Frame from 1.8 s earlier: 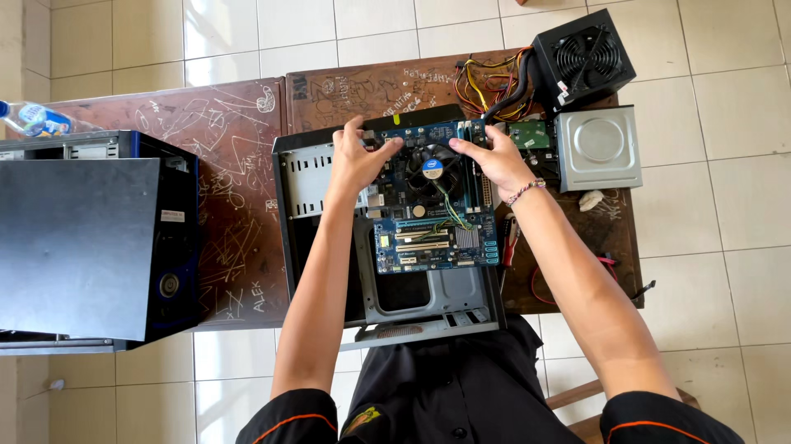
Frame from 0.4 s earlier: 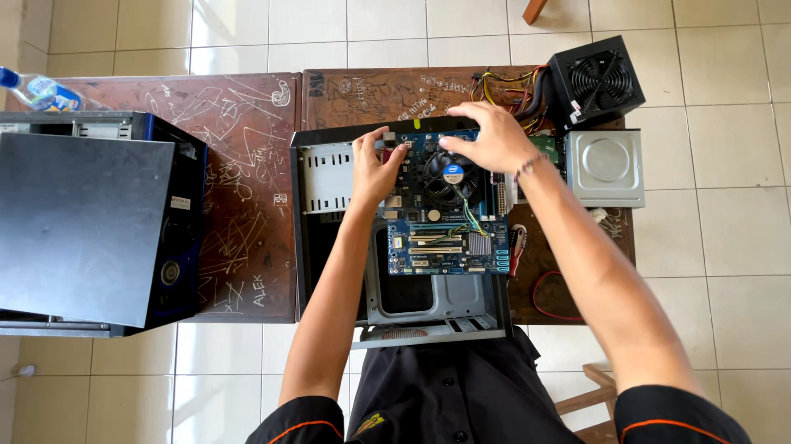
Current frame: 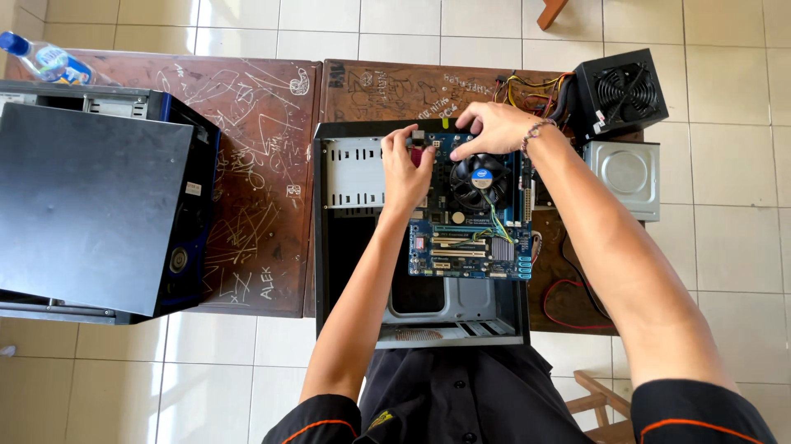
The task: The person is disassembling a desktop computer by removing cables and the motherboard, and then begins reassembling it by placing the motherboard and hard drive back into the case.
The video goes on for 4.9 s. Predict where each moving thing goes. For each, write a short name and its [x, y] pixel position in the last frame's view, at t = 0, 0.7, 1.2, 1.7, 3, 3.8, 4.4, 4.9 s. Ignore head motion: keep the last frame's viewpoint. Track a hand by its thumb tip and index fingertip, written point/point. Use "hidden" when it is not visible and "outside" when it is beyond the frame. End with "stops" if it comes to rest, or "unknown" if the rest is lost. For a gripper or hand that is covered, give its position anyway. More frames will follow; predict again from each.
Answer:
CPU fan cable with white plug: [497, 221] [497, 221] [497, 221] [497, 221] [497, 221] [496, 225] [488, 222] [524, 225]
left hand: [431, 148]/[416, 127] [428, 152]/[419, 128] [435, 149]/[412, 119] [461, 207]/[455, 145] [464, 209]/[455, 146] [407, 257]/[403, 242] [401, 245]/[400, 229] [551, 235]/[559, 216]
right hand: [452, 163]/[460, 130] [456, 160]/[463, 142] [461, 143]/[467, 130] [502, 158]/[527, 133] [505, 205]/[540, 166] [474, 251]/[460, 248] [485, 234]/[477, 233] [539, 231]/[529, 225]

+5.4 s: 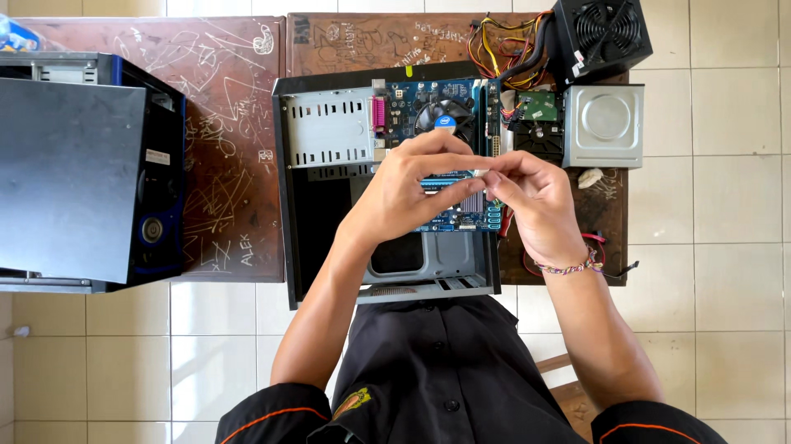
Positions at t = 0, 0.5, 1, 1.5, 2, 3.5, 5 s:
CPU fan cable with white plug: [477, 174] [471, 179] [458, 174] [453, 173] [468, 172] [480, 182] [465, 194]
left hand: [482, 182]/[493, 165] [460, 185]/[468, 182] [433, 196]/[434, 197] [416, 195]/[416, 190] [398, 171]/[396, 163] [407, 264]/[413, 242] [386, 244]/[381, 224]
right hand: [487, 179]/[483, 170] [473, 187]/[473, 185] [459, 197]/[455, 194] [448, 200]/[447, 198] [483, 186]/[481, 181] [458, 209]/[463, 206] [411, 249]/[404, 241]

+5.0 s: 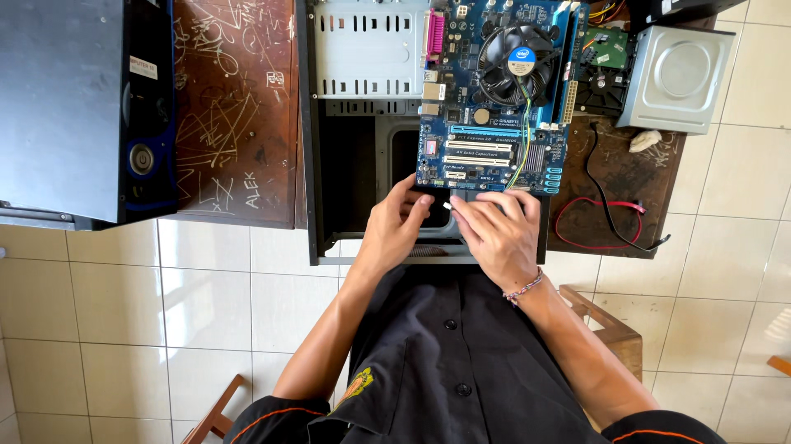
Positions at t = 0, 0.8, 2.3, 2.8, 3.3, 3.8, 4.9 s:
CPU fan cable with white plug: [526, 150] [527, 153] [538, 128] [537, 139] stops
left hand: [426, 200]/[417, 176] [427, 197]/[421, 176] [419, 192]/[421, 175] [426, 190]/[422, 160] [425, 190]/[423, 166] [425, 189]/[422, 163] [425, 187]/[412, 154]
right hand: [457, 210]/[451, 201] [456, 203]/[448, 190] [522, 158]/[513, 160] [458, 183]/[461, 182] stops

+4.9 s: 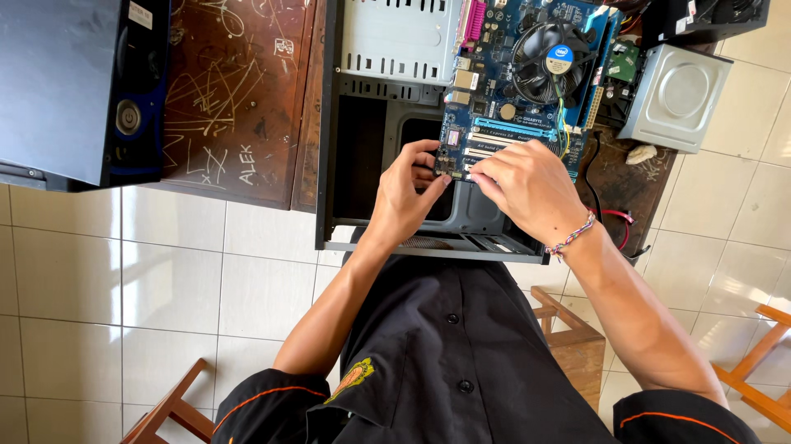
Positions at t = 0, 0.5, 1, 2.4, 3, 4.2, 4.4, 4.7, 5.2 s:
CPU fan cable with white plug: [566, 138] [565, 139] [561, 142] [559, 155] [558, 157] [560, 157] [562, 157] [560, 152] [574, 148]
left hand: [445, 179]/[435, 143] [444, 172]/[442, 155] [456, 171]/[450, 157] [471, 178]/[450, 151] [473, 178]/[449, 150] [475, 182]/[481, 176] [477, 184]/[482, 178] [472, 186]/[480, 176] [513, 184]/[519, 172]
right hand: [478, 175]/[480, 177] [475, 177]/[478, 178] [478, 179]/[471, 177] [474, 172]/[485, 177] [473, 180]/[486, 183] [561, 178]/[592, 150] [559, 180]/[588, 151] [566, 167]/[587, 147] [576, 155]/[565, 146]

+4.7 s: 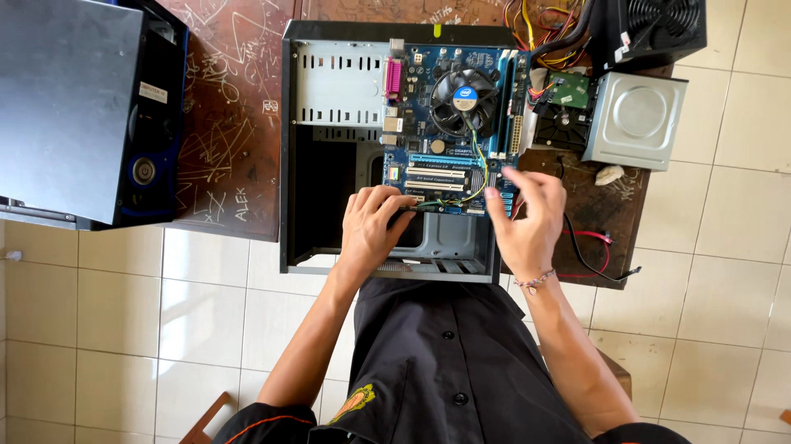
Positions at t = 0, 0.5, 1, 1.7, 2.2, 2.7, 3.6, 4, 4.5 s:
CPU fan cable with white plug: [484, 176] [487, 172] [474, 164] [461, 159] [459, 167] stops
left hand: [411, 211]/[413, 201] [440, 207]/[443, 196] [460, 165]/[479, 140] [460, 146]/[455, 140] [453, 172]/[447, 167] [458, 169]/[453, 167] [459, 194]/[459, 171] [437, 159]/[451, 151] [393, 167]/[398, 155]
right hand: [488, 189]/[504, 170] [482, 177]/[477, 170] [474, 173]/[472, 162] [447, 179]/[462, 162] [467, 177]/[472, 171] [476, 185]/[472, 183] [469, 187]/[468, 179] [478, 186]/[474, 178] [543, 171]/[549, 164]

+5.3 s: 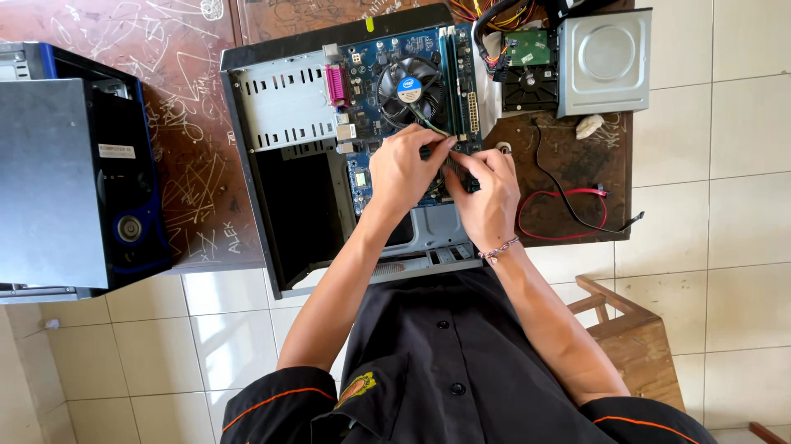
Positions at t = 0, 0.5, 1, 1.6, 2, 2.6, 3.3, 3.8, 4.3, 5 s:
left hand: [449, 140]/[446, 142] [439, 141]/[441, 142] [445, 149]/[444, 143] [442, 136]/[437, 150] [441, 139]/[431, 157] [407, 171]/[411, 162] [360, 174]/[360, 164] [360, 149]/[369, 156] [357, 145]/[364, 159] [362, 150]/[370, 155]
right hand: [446, 167]/[453, 155] [447, 162]/[449, 158] [452, 154]/[454, 154] [449, 159]/[450, 157] [445, 164]/[446, 162] [446, 165]/[446, 161] [472, 140]/[479, 138] [473, 133]/[476, 135] [474, 124]/[477, 122] [441, 52]/[438, 43]

